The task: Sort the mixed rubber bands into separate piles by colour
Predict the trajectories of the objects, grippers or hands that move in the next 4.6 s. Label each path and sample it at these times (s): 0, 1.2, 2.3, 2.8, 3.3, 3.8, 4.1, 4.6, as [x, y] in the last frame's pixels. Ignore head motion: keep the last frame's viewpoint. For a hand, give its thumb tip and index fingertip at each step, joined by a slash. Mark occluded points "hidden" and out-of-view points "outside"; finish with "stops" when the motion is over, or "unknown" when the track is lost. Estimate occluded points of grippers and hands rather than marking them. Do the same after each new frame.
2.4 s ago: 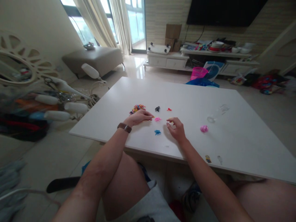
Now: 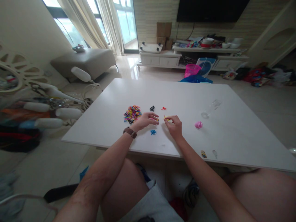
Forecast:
left hand: [160, 124]/[159, 118] [155, 115]/[152, 111] [152, 125]/[154, 122] [153, 128]/[155, 126] [131, 109]/[131, 110] [128, 114]/[130, 113] [126, 112]/[126, 110] [125, 112]/[124, 109]
right hand: [165, 119]/[165, 119] [164, 107]/[164, 107] [171, 116]/[170, 116] [170, 118]/[170, 119] [171, 117]/[170, 118] [163, 110]/[162, 112] [162, 112]/[161, 112] [160, 111]/[159, 112]

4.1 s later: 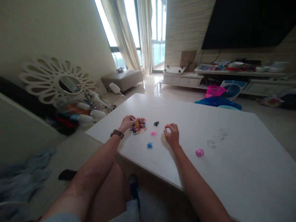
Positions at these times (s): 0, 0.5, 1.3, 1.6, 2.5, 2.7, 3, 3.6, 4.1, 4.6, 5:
left hand: [135, 122]/[136, 121] [134, 122]/[133, 119] [135, 124]/[137, 123] [138, 124]/[139, 123] [139, 125]/[139, 124] [140, 125]/[139, 124] [140, 125]/[139, 125] [137, 125]/[136, 126] [140, 128]/[139, 129] [152, 136]/[152, 134] [151, 136]/[151, 133]
right hand: [166, 129]/[165, 129] [165, 128]/[163, 129] [162, 128]/[161, 130] [163, 129]/[162, 130] [162, 130]/[161, 131] [162, 130]/[161, 131] [162, 129]/[161, 130] [161, 129]/[160, 131] [159, 130]/[158, 132] [153, 135]/[151, 135] [162, 129]/[160, 130]

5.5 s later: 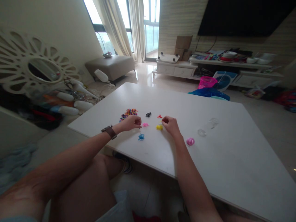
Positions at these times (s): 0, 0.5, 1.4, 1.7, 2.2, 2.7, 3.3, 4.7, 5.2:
left hand: [142, 128]/[139, 126] [145, 125]/[140, 126] [143, 132]/[143, 131] [143, 135]/[140, 135] [131, 119]/[129, 120] [131, 122]/[132, 121] [132, 124]/[133, 123] stops
right hand: [163, 122]/[161, 122] [159, 124]/[160, 124] [148, 126]/[147, 124] [149, 126]/[148, 125] [149, 128]/[146, 128] [146, 127]/[145, 127] [141, 121]/[139, 121] [151, 126]/[149, 126] [151, 125]/[150, 126]

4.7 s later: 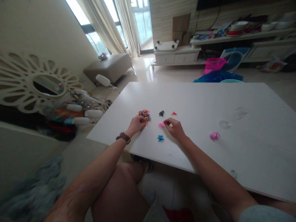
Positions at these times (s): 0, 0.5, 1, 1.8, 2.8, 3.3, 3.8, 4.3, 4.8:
red rubber band: [164, 122] [164, 122] [176, 113] hidden hidden hidden hidden hidden hidden
red rubber band: hidden hidden hidden hidden [166, 121] [165, 121] [166, 116] [173, 114] hidden
left hand: [146, 123]/[146, 123] [146, 125]/[147, 125] [145, 124]/[147, 123] [152, 122]/[153, 120] [159, 122]/[161, 121] [159, 121]/[161, 120] [158, 118]/[160, 117] [146, 116]/[147, 116] [147, 126]/[148, 125]
right hand: [165, 124]/[164, 125] [165, 123]/[164, 124] [178, 114]/[178, 115] [167, 119]/[166, 120] [166, 121]/[166, 123] [165, 123]/[164, 124] [169, 119]/[166, 118] [174, 117]/[173, 114] [174, 117]/[173, 115]

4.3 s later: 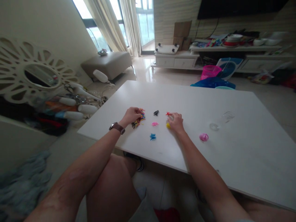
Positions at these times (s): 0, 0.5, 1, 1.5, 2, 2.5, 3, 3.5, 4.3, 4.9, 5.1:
red rubber band: hidden hidden hidden hidden hidden hidden [144, 121] [151, 120] [161, 117] [168, 114] hidden
left hand: [141, 115]/[142, 115] [141, 125]/[142, 124] [139, 125]/[138, 125] [137, 126]/[137, 126] [141, 123]/[141, 123] [142, 124]/[143, 124] [144, 122]/[144, 122] [151, 122]/[151, 121] [153, 123]/[154, 122] stops
right hand: [169, 118]/[168, 115] [168, 118]/[168, 116] [168, 118]/[167, 117] [168, 118]/[167, 118] [168, 118]/[167, 118] [168, 118]/[167, 118] [167, 118]/[166, 118] [156, 126]/[154, 124] [163, 118]/[161, 120] [168, 118]/[167, 116] [163, 119]/[161, 118]

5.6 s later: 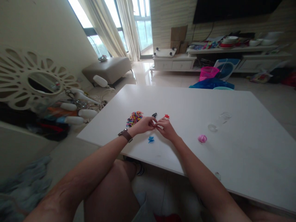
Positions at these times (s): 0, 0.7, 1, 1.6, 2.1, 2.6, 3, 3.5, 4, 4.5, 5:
left hand: [154, 129]/[157, 125] [152, 128]/[154, 124] [153, 128]/[154, 124] [155, 127]/[156, 123] [153, 129]/[154, 126] [152, 137]/[154, 136] [152, 134]/[153, 132] [139, 118]/[139, 118] [136, 126]/[133, 125] [133, 124]/[134, 124] [134, 124]/[133, 124]
right hand: [154, 126]/[152, 128] [169, 123]/[168, 124] [171, 123]/[170, 124] [157, 127]/[156, 128] [164, 123]/[163, 123] [168, 120]/[166, 120] [171, 121]/[169, 121] [170, 125]/[170, 125] [170, 123]/[169, 124] stops

